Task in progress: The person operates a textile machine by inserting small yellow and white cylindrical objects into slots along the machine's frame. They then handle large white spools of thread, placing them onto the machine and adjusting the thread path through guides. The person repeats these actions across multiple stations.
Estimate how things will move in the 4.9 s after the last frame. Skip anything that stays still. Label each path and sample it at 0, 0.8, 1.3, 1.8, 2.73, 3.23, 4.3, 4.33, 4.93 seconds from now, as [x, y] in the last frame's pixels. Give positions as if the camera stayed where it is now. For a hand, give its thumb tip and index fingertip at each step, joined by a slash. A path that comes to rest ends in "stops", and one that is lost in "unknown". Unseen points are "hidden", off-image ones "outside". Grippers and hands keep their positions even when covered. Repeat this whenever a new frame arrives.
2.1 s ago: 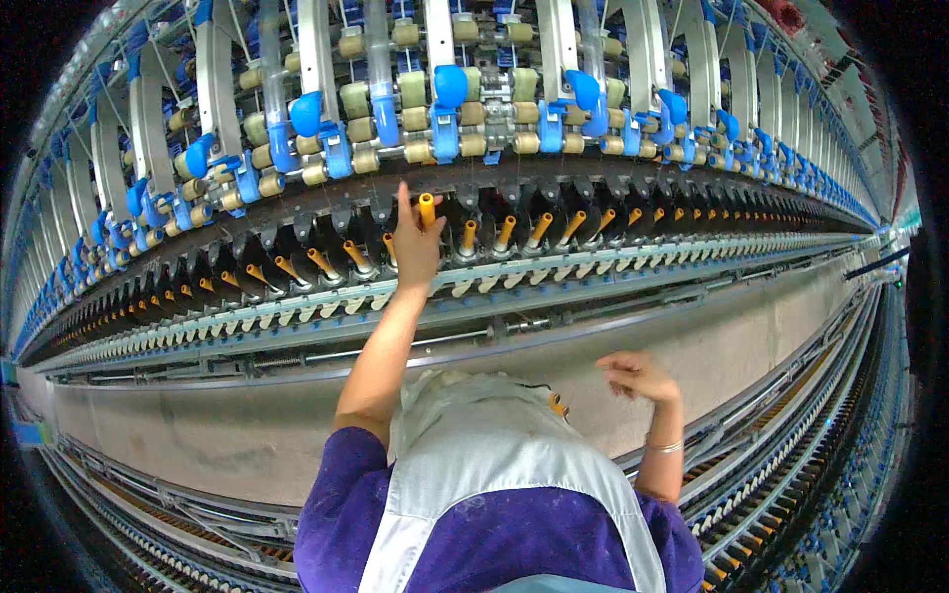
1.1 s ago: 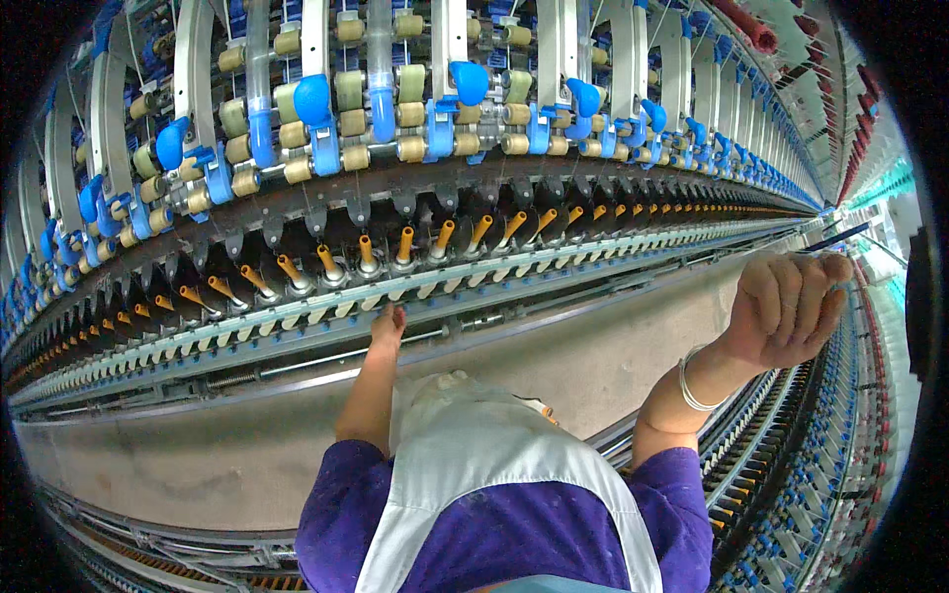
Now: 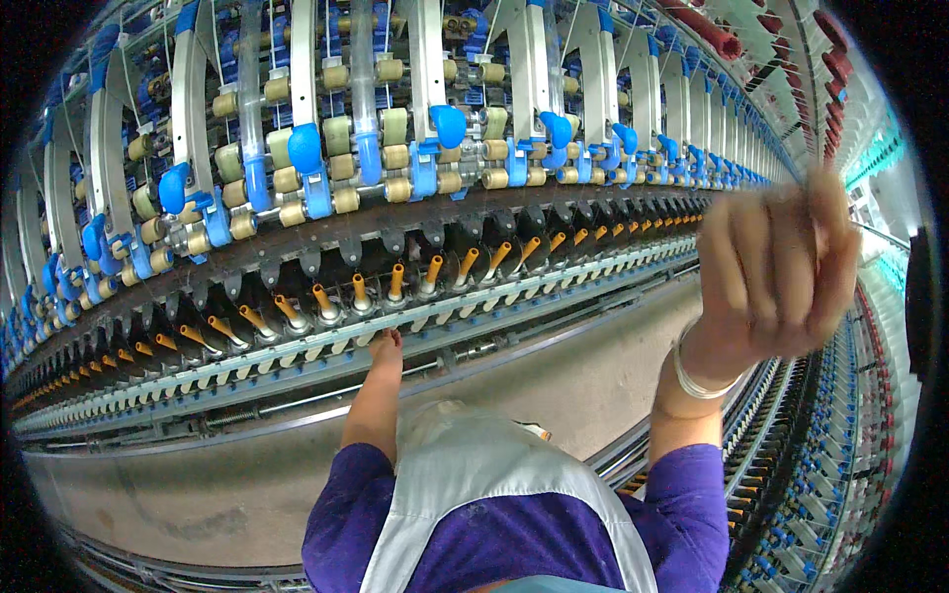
left hand: [379, 321]/[389, 328] [388, 220]/[394, 214] [450, 415]/[452, 421] [529, 420]/[521, 420] [730, 376]/[727, 377] [696, 304]/[694, 299] [823, 403]/[819, 410] stops
right hand: [836, 219]/[816, 213] [389, 112]/[393, 107] [400, 127]/[399, 123] [582, 453]/[578, 447] [696, 438]/[692, 443] [824, 388]/[824, 390] [844, 405]/[844, 408] [845, 403]/[845, 406] [828, 409]/[826, 413]

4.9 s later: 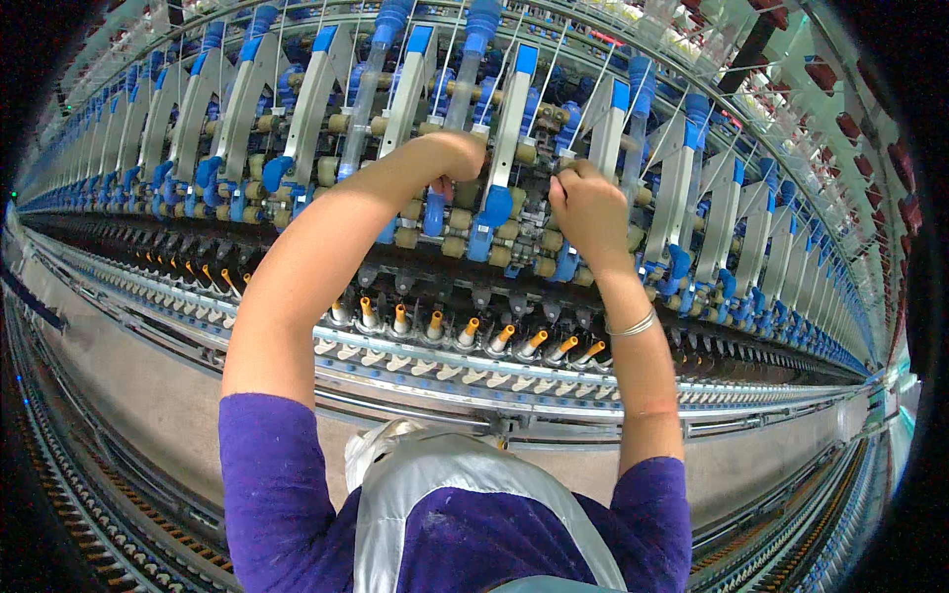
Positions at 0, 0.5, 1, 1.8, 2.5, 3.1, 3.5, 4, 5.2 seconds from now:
yellow bobbin with white yarn: [434, 325] [434, 325] [434, 325] [434, 325] [434, 325] [434, 325] [438, 318] [416, 341] [441, 330]
left hand: [458, 167]/[461, 176] [460, 175]/[459, 183] [405, 232]/[393, 231] [390, 403]/[392, 382] [418, 373]/[420, 374] [418, 378]/[420, 382] [450, 304]/[440, 294] [380, 248]/[428, 242] [427, 368]/[426, 322]
right hand: [554, 183]/[564, 186] [557, 180]/[571, 195] [554, 186]/[570, 205] [481, 87]/[486, 83] [497, 95]/[501, 92] [562, 180]/[574, 167] [568, 178]/[576, 178] [430, 369]/[421, 343] [554, 301]/[546, 308]

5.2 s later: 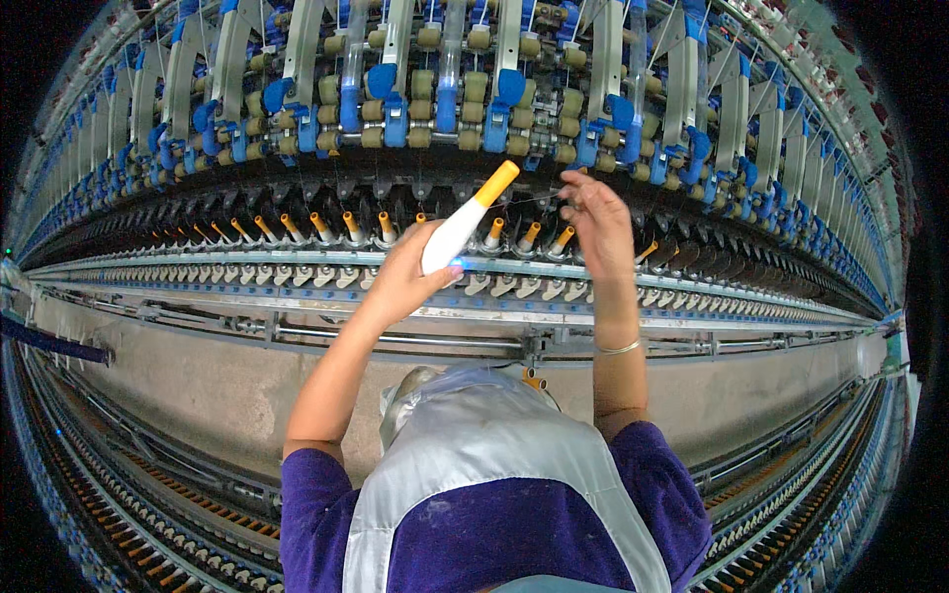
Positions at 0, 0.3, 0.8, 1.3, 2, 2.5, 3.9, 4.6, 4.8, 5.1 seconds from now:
yellow bobbin with white yarn: [467, 219] [479, 232] [428, 242] [369, 293] [461, 266] [516, 272] [505, 297] [440, 298] [445, 291] [460, 279]
left hand: [457, 266]/[450, 218] [473, 257]/[470, 233] [446, 278]/[442, 232] [395, 302]/[413, 264] [486, 286]/[513, 250] [549, 296]/[574, 258] [537, 306]/[534, 285] [468, 289]/[462, 263] [466, 291]/[458, 253] [469, 298]/[458, 252]
right hand: [580, 182]/[573, 191] [569, 200]/[561, 213] [482, 272]/[477, 266] [711, 303]/[706, 288] [575, 350]/[572, 334] [576, 340]/[567, 322] [582, 334]/[580, 334] [483, 293]/[484, 299] [462, 284]/[466, 281] [458, 283]/[467, 284]

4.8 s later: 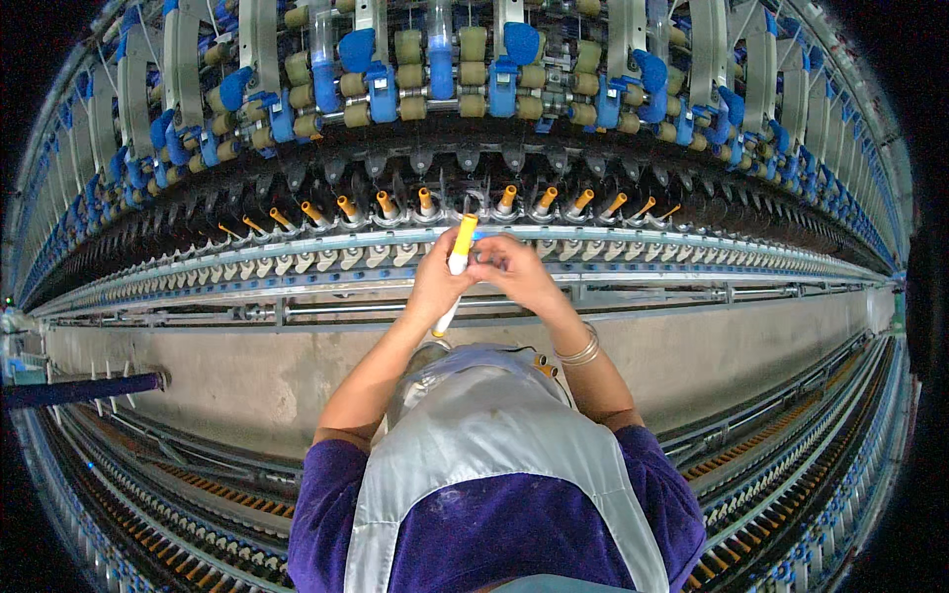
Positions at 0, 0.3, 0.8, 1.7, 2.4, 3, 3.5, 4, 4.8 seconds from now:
yellow bobbin with white yarn: [457, 267] [472, 255] [408, 286] [332, 254] [468, 146] [470, 203] stops
left hand: [481, 269]/[468, 228] [484, 276]/[468, 228] [428, 296]/[421, 282] [319, 233]/[334, 225] [485, 149]/[477, 135] [468, 207]/[461, 175] [466, 248]/[474, 257] [494, 236]/[500, 227] [461, 307]/[466, 306]
right hand: [476, 262]/[480, 258] [472, 263]/[481, 262] [527, 294]/[515, 289] [535, 201]/[532, 198] [663, 271]/[657, 275] [802, 217]/[786, 169] outside [482, 124]/[488, 122] [473, 36]/[475, 33]

